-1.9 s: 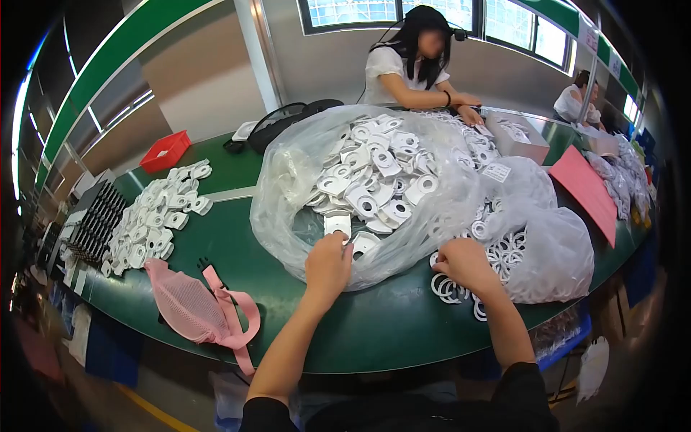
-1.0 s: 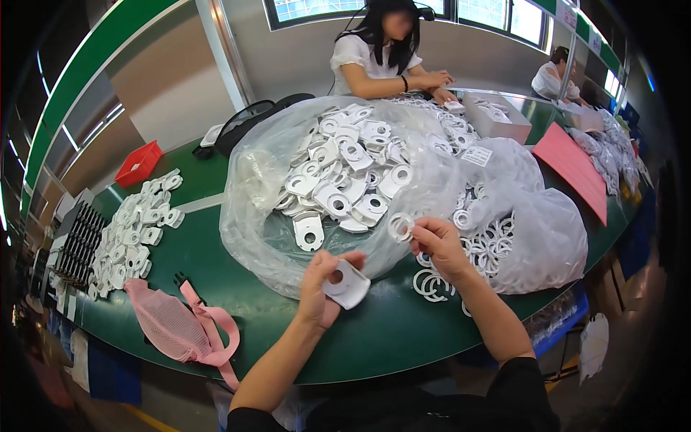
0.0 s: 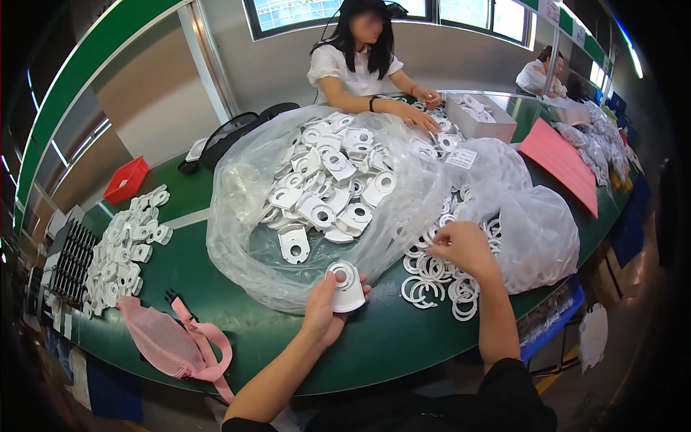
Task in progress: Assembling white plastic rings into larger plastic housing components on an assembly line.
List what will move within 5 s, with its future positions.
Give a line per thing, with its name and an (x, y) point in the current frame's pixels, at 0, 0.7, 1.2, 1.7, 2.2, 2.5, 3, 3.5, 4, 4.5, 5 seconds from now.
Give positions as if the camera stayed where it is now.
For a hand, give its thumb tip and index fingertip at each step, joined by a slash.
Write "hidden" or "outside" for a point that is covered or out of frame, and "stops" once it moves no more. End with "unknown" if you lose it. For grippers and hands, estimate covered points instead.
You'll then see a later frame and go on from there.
white plastic housing: (344, 286) (351, 283) (353, 283) (352, 290) (365, 292) (373, 300) (370, 303) (375, 307) (364, 280) (370, 293) (374, 301)
small white plastic ring: (341, 274) (349, 272) (351, 271) (353, 279) (366, 282) (374, 288) (373, 291) (366, 280) (358, 269) (363, 293) (365, 300)
white C-shaped plastic ring: hidden (440, 237) (378, 265) (383, 291) (380, 279) (376, 290) (374, 292) (382, 298) (358, 269) (363, 293) (365, 300)
left hand: (334, 273)/(352, 271) (353, 287)/(354, 269) (356, 295)/(355, 268) (370, 298)/(359, 277) (365, 308)/(365, 274) (371, 313)/(374, 279) (376, 303)/(373, 277) (374, 300)/(374, 287) (356, 284)/(359, 279) (352, 285)/(361, 293) (356, 288)/(354, 299)
right hand: (429, 247)/(439, 242) (437, 233)/(432, 230) (394, 266)/(388, 251) (376, 290)/(370, 275) (381, 270)/(375, 263) (377, 283)/(368, 276) (372, 285)/(364, 276) (380, 286)/(380, 283) (378, 270)/(370, 267) (372, 282)/(368, 276) (371, 289)/(371, 285)

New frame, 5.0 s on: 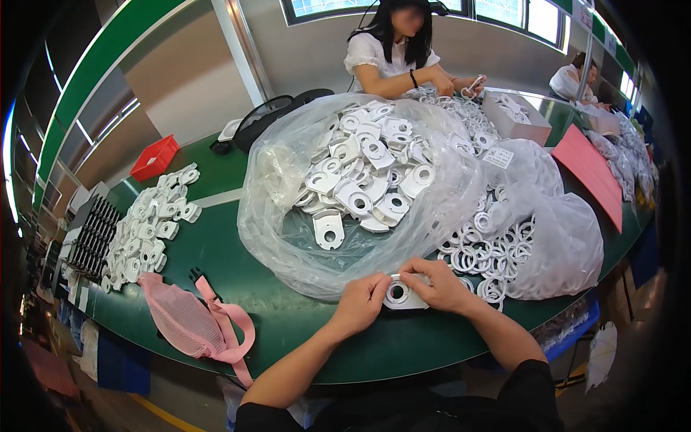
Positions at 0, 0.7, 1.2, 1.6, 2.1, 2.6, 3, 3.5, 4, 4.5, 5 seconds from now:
white plastic housing: (405, 293) (403, 296) (403, 304) (394, 293) (393, 276) (398, 279) (230, 190) hidden hidden hidden hidden
white plastic housing: (328, 230) (328, 230) (328, 230) (328, 230) (328, 230) (328, 230) (328, 230) (328, 230) (321, 232) (389, 274) (401, 287)
small white plastic ring: (396, 292) (395, 295) (397, 303) (385, 291) (385, 268) (394, 268) (224, 186) hidden hidden hidden hidden
white C-shaped plastic ring: (396, 292) (395, 295) (397, 303) (385, 291) (385, 268) (394, 268) (224, 186) hidden hidden hidden hidden
left hand: (389, 279)/(385, 289) (389, 282)/(385, 290) (395, 286)/(383, 296) (381, 270)/(382, 283) (397, 286)/(384, 251) (397, 288)/(384, 248) (238, 211)/(222, 204) (329, 251)/(322, 240) (335, 250)/(325, 241) (361, 251)/(400, 253) (388, 266)/(415, 269)
right hand: (404, 280)/(404, 276) (404, 282)/(406, 279) (402, 284)/(406, 284) (401, 298)/(395, 281) (401, 276)/(400, 263) (405, 278)/(400, 257) (442, 233)/(434, 230) (467, 228)/(472, 224) (457, 238)/(466, 227) (472, 239)/(477, 229) (474, 241)/(481, 232)

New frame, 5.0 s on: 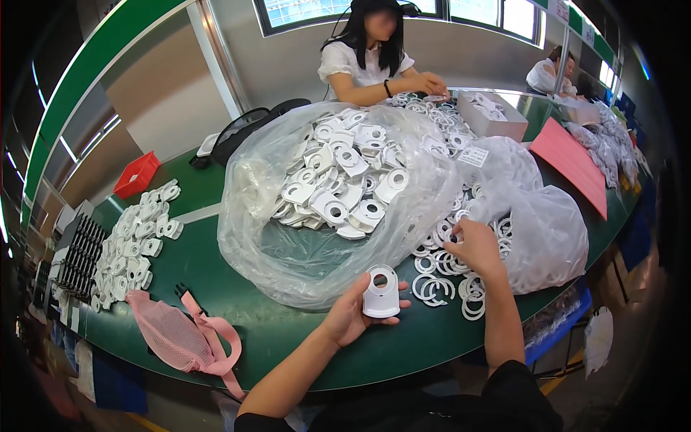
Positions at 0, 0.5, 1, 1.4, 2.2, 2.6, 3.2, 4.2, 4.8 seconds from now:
white plastic housing: (380, 292) (380, 293) (373, 290) (369, 285) (381, 291) (388, 302) (384, 295) (395, 278) (397, 293)
small white plastic ring: (455, 237) (405, 258) (373, 278) (371, 273) (385, 280) (393, 291) (391, 284) (392, 268) (396, 291)
white C-shaped plastic ring: hidden hidden (426, 253) (410, 265) (389, 280) (395, 292) (392, 285) (392, 268) (396, 291)
left hand: (366, 272)/(394, 273) (368, 274)/(395, 274) (373, 276)/(383, 273) (372, 279)/(379, 273) (380, 302)/(387, 272) (384, 307)/(393, 280) (392, 298)/(394, 278) (392, 284)/(388, 271) (389, 282)/(386, 287)
right hand: (453, 241)/(460, 231) (416, 251)/(413, 252) (429, 249)/(425, 239) (409, 258)/(403, 251) (399, 272)/(387, 268) (398, 285)/(379, 280) (396, 269)/(390, 263) (404, 255)/(400, 260) (399, 277)/(397, 278)

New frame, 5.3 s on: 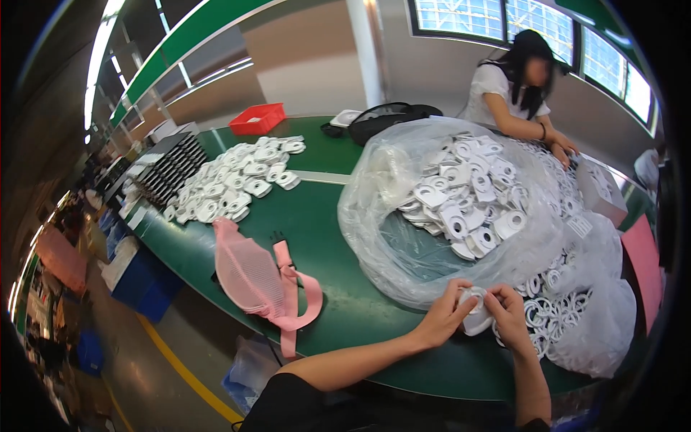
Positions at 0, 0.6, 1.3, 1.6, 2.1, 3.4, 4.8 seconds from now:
white plastic housing: (453, 222) (453, 222) (453, 222) (453, 223) (449, 221) (466, 297) (470, 323)
small white plastic ring: hidden hidden hidden (534, 288) (547, 259) (470, 288) (477, 315)
white C-shaped plastic ring: hidden hidden hidden hidden hidden (511, 297) (478, 318)
left hand: (474, 301)/(471, 287) (465, 307)/(470, 282) (353, 176)/(338, 165) (451, 225)/(459, 201) (456, 235)/(450, 221) (464, 304)/(474, 286) (473, 310)/(470, 310)
right hand: (488, 297)/(486, 299) (475, 306)/(481, 294) (539, 275)/(542, 268) (525, 289)/(534, 285) (554, 270)/(554, 273) (507, 287)/(507, 283) (483, 306)/(483, 304)

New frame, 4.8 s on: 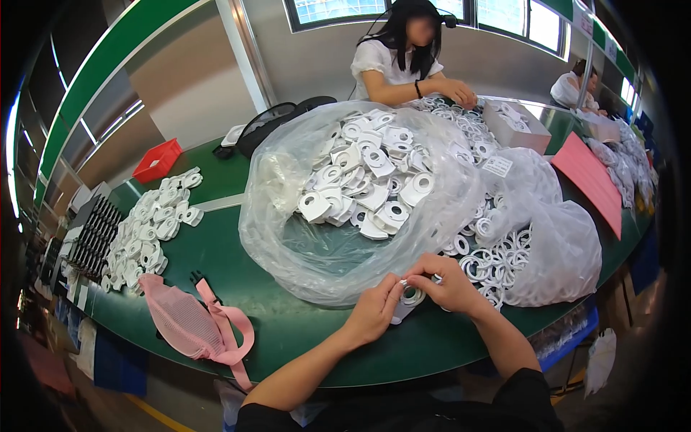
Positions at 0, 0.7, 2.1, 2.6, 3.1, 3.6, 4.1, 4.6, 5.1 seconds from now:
white plastic housing: (406, 301) (410, 281) (395, 282) (122, 192) hidden hidden hidden hidden hidden
white plastic housing: (314, 206) (314, 206) (314, 206) (314, 206) (321, 205) (328, 200) (402, 290) (392, 287) (395, 284)
small white plastic ring: (410, 292) (404, 276) (396, 270) (120, 194) hidden hidden hidden hidden hidden
white C-shaped plastic ring: (412, 294) (403, 273) (396, 270) (120, 194) hidden hidden hidden hidden hidden
small white plastic ring: hidden hidden hidden hidden hidden (451, 251) (402, 278) (392, 275) (395, 272)
white C-shaped plastic ring: hidden hidden hidden hidden hidden hidden hidden (436, 290) (439, 264)
left hand: (403, 288)/(402, 288) (391, 279)/(399, 279) (384, 289)/(384, 259) (138, 187)/(121, 216) (319, 205)/(310, 191) (334, 210)/(322, 182) (400, 279)/(409, 275) (391, 275)/(399, 272) (399, 284)/(400, 270)
right hand: (413, 281)/(412, 279) (414, 268)/(406, 265) (416, 275)/(412, 263) (416, 273)/(412, 263) (419, 270)/(418, 262) (449, 255)/(452, 247) (442, 265)/(444, 262) (440, 290)/(436, 284) (441, 258)/(438, 257)

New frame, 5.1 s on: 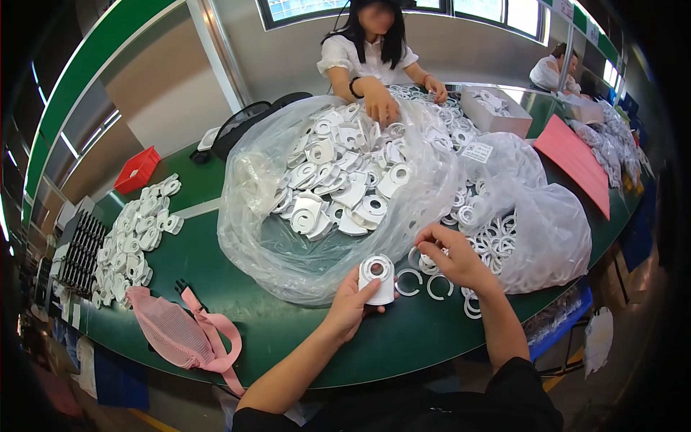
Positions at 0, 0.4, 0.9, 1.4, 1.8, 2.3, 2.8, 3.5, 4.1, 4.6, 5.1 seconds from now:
white plastic housing: (377, 280) (364, 273) (387, 286) (389, 291) (390, 293) (391, 303) (395, 272) (394, 288) (390, 279) (310, 240) (157, 257)
small white plastic ring: (377, 268) (364, 263) (392, 274) (392, 278) (395, 281) (395, 292) (389, 264) (386, 288) (396, 267) (309, 228) hidden
white C-shaped plastic ring: (421, 257) (395, 275) (395, 274) (394, 279) (397, 282) (396, 293) (389, 263) (386, 288) (396, 267) (309, 228) hidden
left hand: (381, 280)/(383, 265) (385, 284)/(371, 264) (391, 299)/(391, 268) (392, 292)/(395, 268) (394, 293)/(394, 270) (384, 284)/(384, 285) (379, 276)/(388, 269) (377, 279)/(377, 284) (392, 292)/(385, 267) (309, 246)/(300, 230) (260, 229)/(240, 214)
right hand: (423, 250)/(420, 249) (393, 272)/(391, 253) (398, 265)/(393, 257) (393, 271)/(389, 262) (395, 269)/(391, 263) (393, 279)/(395, 276) (401, 256)/(393, 256) (393, 273)/(392, 274) (391, 268)/(398, 271) (395, 264)/(386, 253) (393, 272)/(386, 257)

